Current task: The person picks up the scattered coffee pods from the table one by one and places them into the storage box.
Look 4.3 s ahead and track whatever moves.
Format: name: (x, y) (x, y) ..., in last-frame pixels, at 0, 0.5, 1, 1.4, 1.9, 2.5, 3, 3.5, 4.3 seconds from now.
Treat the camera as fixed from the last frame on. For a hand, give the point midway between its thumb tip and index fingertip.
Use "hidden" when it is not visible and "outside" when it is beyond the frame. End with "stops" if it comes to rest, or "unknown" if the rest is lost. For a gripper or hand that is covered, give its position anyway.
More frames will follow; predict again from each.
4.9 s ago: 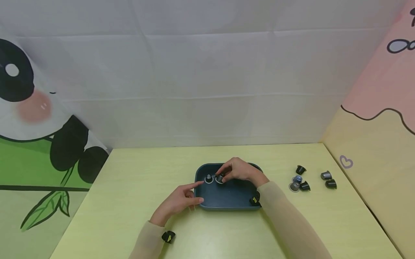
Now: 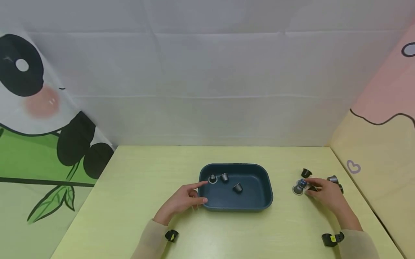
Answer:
black coffee pod: (312, 188) (318, 190) (317, 189) (317, 188) (316, 186) (303, 181) (286, 181) (267, 180) (241, 171)
right hand: (299, 186) (305, 190) (306, 188) (307, 188) (306, 185) (295, 180) (279, 182) (258, 182) (232, 173)

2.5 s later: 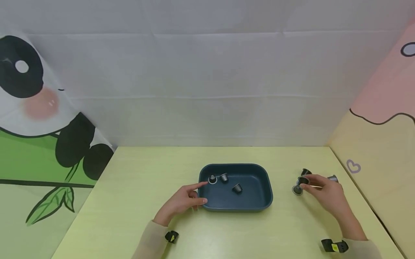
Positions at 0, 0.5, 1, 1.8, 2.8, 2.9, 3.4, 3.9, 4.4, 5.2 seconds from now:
black coffee pod: (303, 181) (286, 182) (267, 181) (241, 172) (222, 169) (222, 169) (219, 176) (222, 180) (221, 203) (221, 203)
right hand: (295, 180) (279, 182) (258, 182) (232, 173) (211, 168) (210, 168) (209, 177) (210, 181) (210, 181) (213, 166)

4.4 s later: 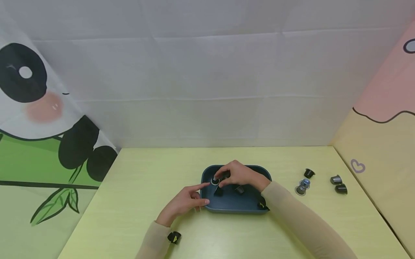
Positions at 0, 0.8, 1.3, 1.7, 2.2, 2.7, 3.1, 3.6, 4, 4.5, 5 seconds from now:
right hand: (211, 182) (214, 167) (229, 158) (249, 158) (272, 167) (287, 179) (293, 186) (293, 190) (293, 191) (294, 190) (294, 187)

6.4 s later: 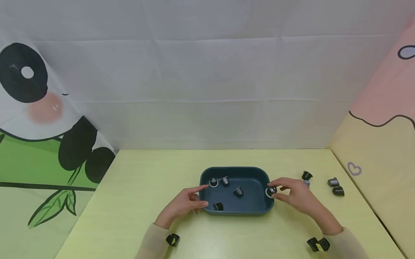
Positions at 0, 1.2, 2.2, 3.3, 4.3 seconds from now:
gray silver-rimmed coffee pod: (271, 191) (240, 184) (223, 170) (216, 178) (220, 188)
right hand: (264, 190) (233, 183) (216, 169) (211, 177) (212, 181)

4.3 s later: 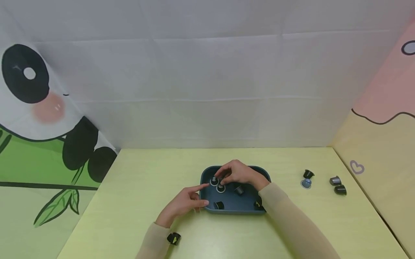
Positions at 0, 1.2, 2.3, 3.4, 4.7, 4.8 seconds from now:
blue coffee pod: (306, 183) (306, 183) (306, 183) (306, 185) (296, 179) (294, 179)
right hand: (212, 179) (221, 163) (282, 168) (297, 184) (288, 178) (285, 178)

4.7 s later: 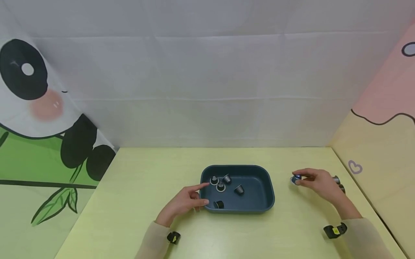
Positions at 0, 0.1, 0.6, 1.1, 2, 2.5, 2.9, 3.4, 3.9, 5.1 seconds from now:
blue coffee pod: (296, 179) (294, 179) (279, 178) (261, 182) (228, 176) (223, 170) (221, 173) (222, 175) (223, 177) (224, 179)
right hand: (288, 178) (285, 177) (270, 177) (253, 182) (220, 177) (215, 169) (214, 170) (215, 173) (215, 173) (219, 168)

